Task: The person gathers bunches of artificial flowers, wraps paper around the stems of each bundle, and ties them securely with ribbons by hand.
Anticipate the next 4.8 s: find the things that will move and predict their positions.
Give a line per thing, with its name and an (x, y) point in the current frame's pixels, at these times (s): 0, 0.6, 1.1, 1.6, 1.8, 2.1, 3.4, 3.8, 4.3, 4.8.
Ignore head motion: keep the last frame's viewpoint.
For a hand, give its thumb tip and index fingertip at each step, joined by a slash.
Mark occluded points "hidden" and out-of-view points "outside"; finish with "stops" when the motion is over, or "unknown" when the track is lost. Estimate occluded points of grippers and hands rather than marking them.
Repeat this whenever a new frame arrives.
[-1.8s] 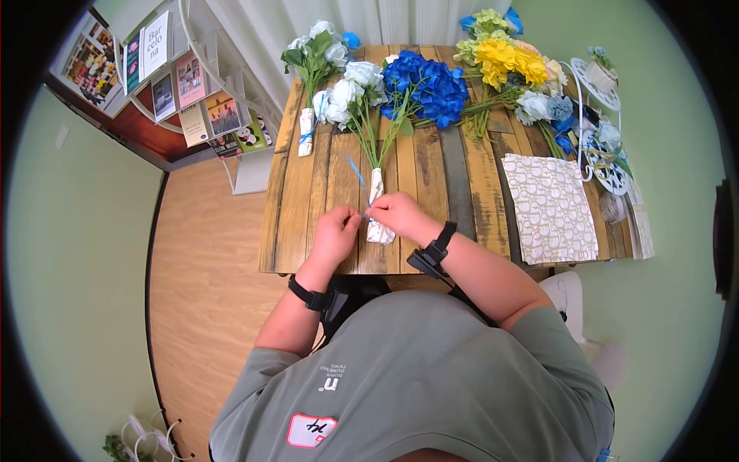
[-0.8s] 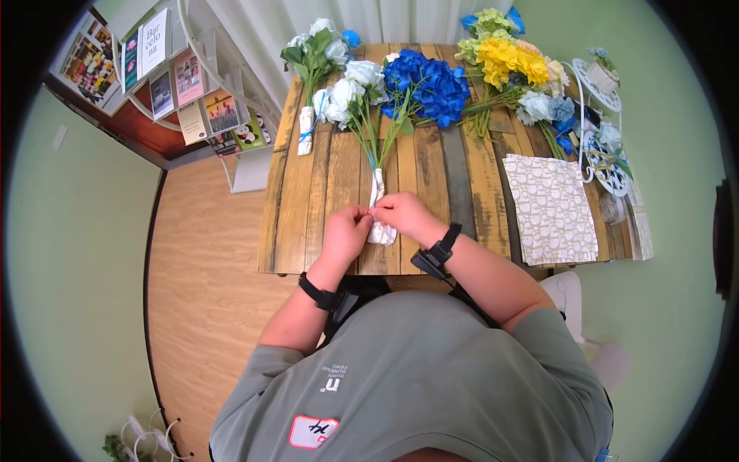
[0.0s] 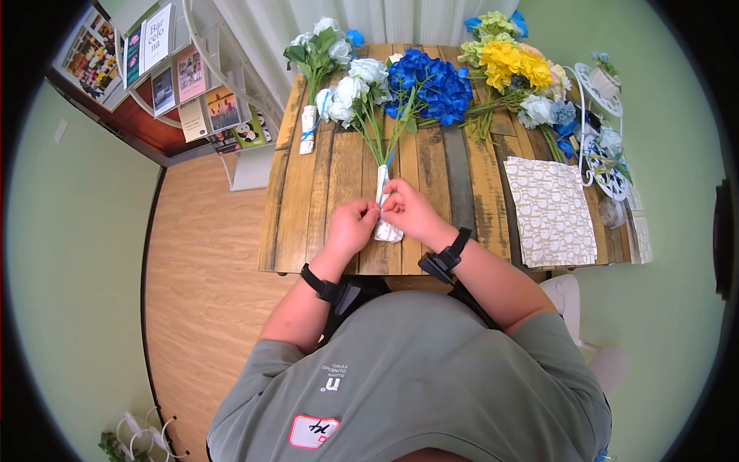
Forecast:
thin blue ribbon: (382, 199) (385, 194) (383, 197) (386, 203) (389, 208) (394, 217) (390, 219) (395, 221) stops
left hand: (376, 209)/(374, 211) (378, 206)/(377, 205) (379, 205)/(376, 205) (382, 205)/(382, 208) (386, 210)/(383, 210) (385, 216)/(383, 214) (391, 231)/(387, 229) (392, 234)/(391, 231) (384, 245)/(381, 245) (387, 227)/(377, 222)
right hand: (384, 211)/(383, 203) (387, 205)/(390, 199) (387, 200)/(388, 193) (394, 208)/(391, 205) (395, 209)/(399, 210) (395, 217)/(399, 221) (394, 225)/(396, 225) (395, 219)/(395, 224) (400, 211)/(400, 212) (436, 221)/(431, 221)

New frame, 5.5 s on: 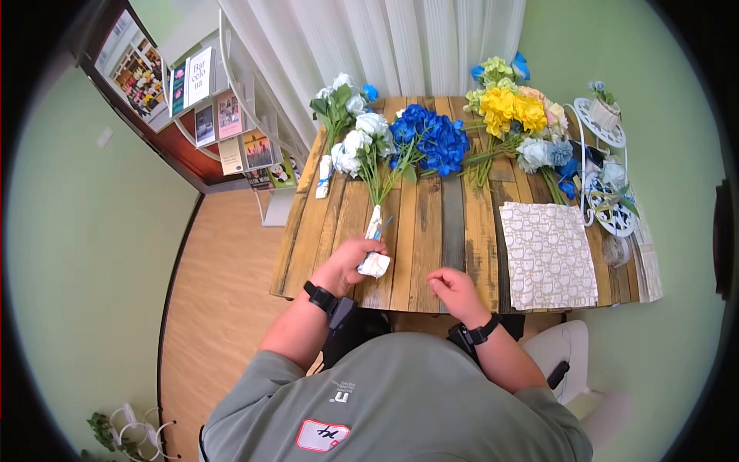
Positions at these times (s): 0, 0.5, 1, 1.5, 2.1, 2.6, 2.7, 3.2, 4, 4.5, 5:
white rose bouquet with wrapped stems: (373, 176) (368, 161) (364, 95) (384, 104) (368, 115) stops
thin blue ribbon: (379, 232) (380, 230) (364, 171) hidden hidden (351, 172) stops
dark blue hydrangea bunch: (430, 140) (428, 132) (430, 70) (409, 97) stops
pale blue rose and daisy bunch: (533, 154) (533, 154) (533, 154) (533, 154) (533, 154) (533, 154) (533, 154) (533, 154) (534, 153) (547, 137) (464, 21)
left hand: (382, 247)/(386, 244) (384, 246)/(383, 240) (362, 183)/(365, 168) (368, 150)/(360, 148) (363, 163)/(350, 161) (320, 169)/(307, 166) (322, 173)/(311, 168) (380, 238)/(380, 232) (448, 169)/(448, 160) (466, 151)/(455, 148) (444, 135)/(439, 150)
right hand: (432, 282)/(429, 280) (431, 282)/(427, 281) (428, 279)/(426, 278) (430, 277)/(427, 276) (430, 278)/(427, 278) (429, 278)/(426, 278) (430, 277)/(428, 277) (430, 278)/(430, 278) (461, 284)/(458, 292) (460, 287)/(463, 300) (459, 281)/(460, 294)

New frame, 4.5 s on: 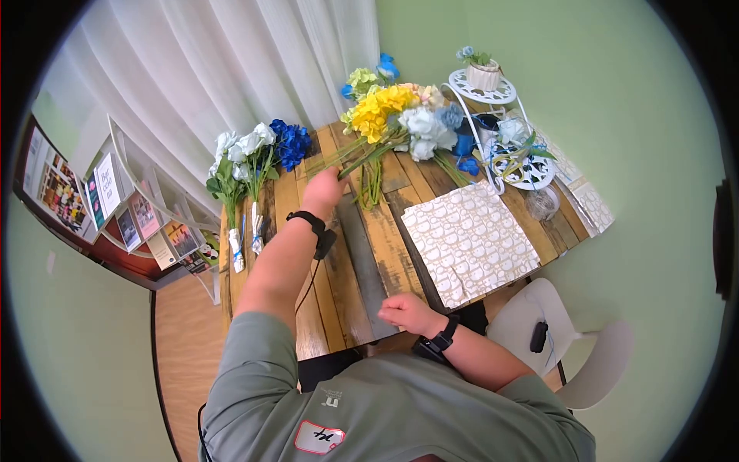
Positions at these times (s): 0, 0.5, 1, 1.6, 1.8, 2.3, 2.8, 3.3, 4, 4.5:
pale blue rose and daisy bunch: (423, 129) (289, 60) (262, 131) (356, 153) (345, 163) (284, 204) (201, 209) (236, 192) (259, 189) (306, 222)
yellow flower bunch: (381, 111) (386, 123) (384, 150) stops
left hand: (346, 179)/(336, 180) (308, 180)/(309, 196) (310, 247)/(307, 265) (346, 277)/(344, 285) (351, 280)/(348, 282) (345, 278)/(340, 255) (319, 272)/(326, 286) (343, 285)/(344, 289) (309, 239)/(313, 259) (330, 243)/(328, 263)
right hand: (380, 313)/(389, 322) (376, 308)/(383, 319) (364, 297)/(363, 307) (297, 235)/(294, 228) (303, 242)/(305, 248) (281, 269)/(282, 247) (329, 307)/(333, 268) (327, 310)/(320, 292) (333, 303)/(337, 306) (337, 292)/(334, 285)

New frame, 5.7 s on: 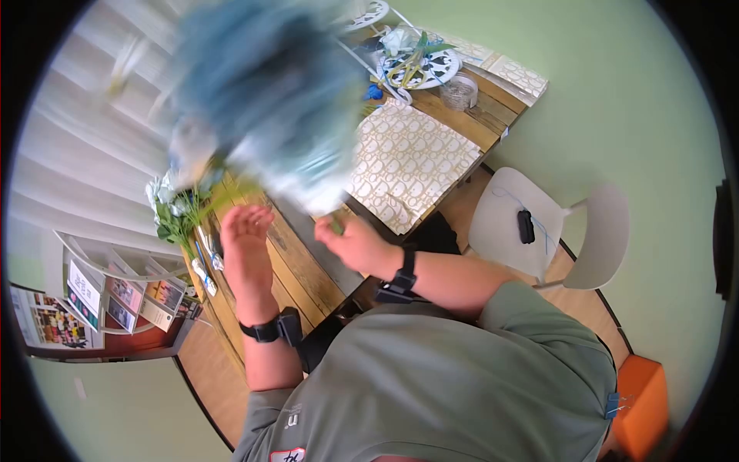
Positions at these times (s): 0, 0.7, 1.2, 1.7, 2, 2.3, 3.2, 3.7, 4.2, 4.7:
pale blue rose and daisy bunch: (271, 104) (581, 109) (597, 91) (482, 44) (304, 81) (286, 117) (269, 124) (327, 78) (292, 118) (282, 126)
torn patterned wrapping sheet with beige back: (406, 162) (398, 163) (345, 157) (273, 246) (285, 269) (285, 271) (292, 245) (299, 259) (299, 273) (307, 253)
left hand: (246, 238)/(248, 213) (377, 210)/(385, 202) (284, 138)/(294, 134) (212, 221)/(218, 216) (253, 226)/(255, 220) (246, 226)/(242, 218) (248, 267)/(247, 268) (251, 268)/(247, 270) (259, 307)/(242, 289) (256, 271)/(251, 256)
right hand: (318, 229)/(318, 237) (480, 201)/(474, 208) (466, 186)/(460, 194) (395, 205)/(393, 216) (339, 235)/(344, 246) (341, 253)/(346, 260) (329, 251)/(335, 257) (363, 228)/(367, 235) (347, 246)/(352, 252) (339, 253)/(345, 259)

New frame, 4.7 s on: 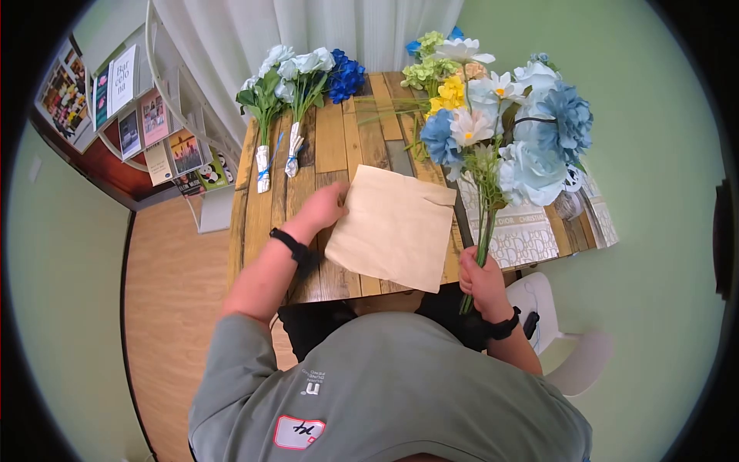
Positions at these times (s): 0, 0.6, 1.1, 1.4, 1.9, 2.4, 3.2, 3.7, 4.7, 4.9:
pale blue rose and daisy bunch: (508, 136) (513, 157) (486, 138) (468, 135) (462, 133) (480, 123) (406, 102) (336, 105) (314, 120) (312, 125)
torn patterned wrapping sheet with beige back: (393, 228) (385, 219) (374, 230) (376, 232) (375, 226) (392, 231) (388, 217) (405, 204) (403, 197) (404, 195)
left hand: (343, 208)/(346, 190) (333, 235)/(320, 230) (329, 191)/(322, 181) (326, 205)/(322, 199) (330, 276)/(333, 278) (373, 184)/(369, 175) (356, 227)/(359, 223) (355, 199)/(362, 197) (356, 188)/(361, 190) (356, 185)/(362, 187)
right hand: (465, 253)/(465, 261) (478, 268)/(478, 275) (461, 264)/(463, 271) (448, 255)/(451, 261) (446, 252)/(448, 257) (456, 247)/(457, 253) (427, 223)/(429, 226) (362, 189)/(366, 190) (350, 212)/(357, 190) (363, 224)/(380, 193)

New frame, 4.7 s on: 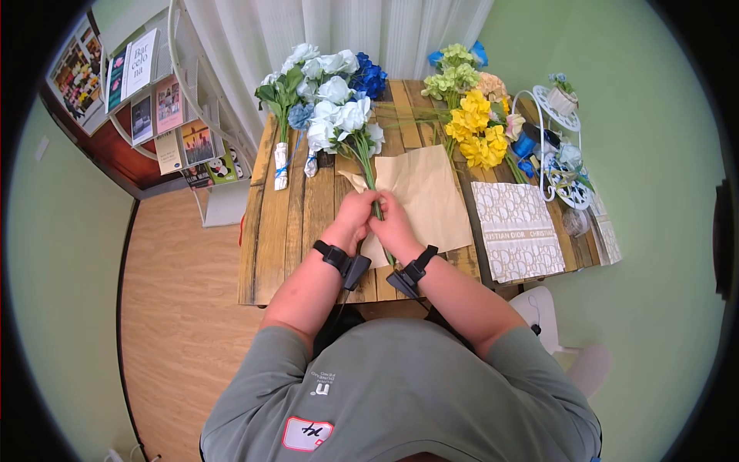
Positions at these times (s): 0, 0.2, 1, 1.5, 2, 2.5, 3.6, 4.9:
torn patterned wrapping sheet with beige back: (421, 204) (423, 203) (429, 225) (432, 224) (434, 219) (433, 218) (436, 216) (437, 228)
left hand: (378, 192)/(382, 195) (378, 190)/(383, 192) (381, 196)/(396, 201) (356, 194)/(388, 195) (379, 191)/(396, 192) (388, 200)/(390, 189) (391, 207)/(392, 192) (400, 201)/(409, 196)
right hand: (370, 216)/(378, 195) (382, 229)/(401, 199) (391, 224)/(392, 207) (391, 225)/(395, 204) (388, 220)/(392, 203) (393, 231)/(396, 209) (469, 198)/(467, 199) (433, 266)/(430, 276)

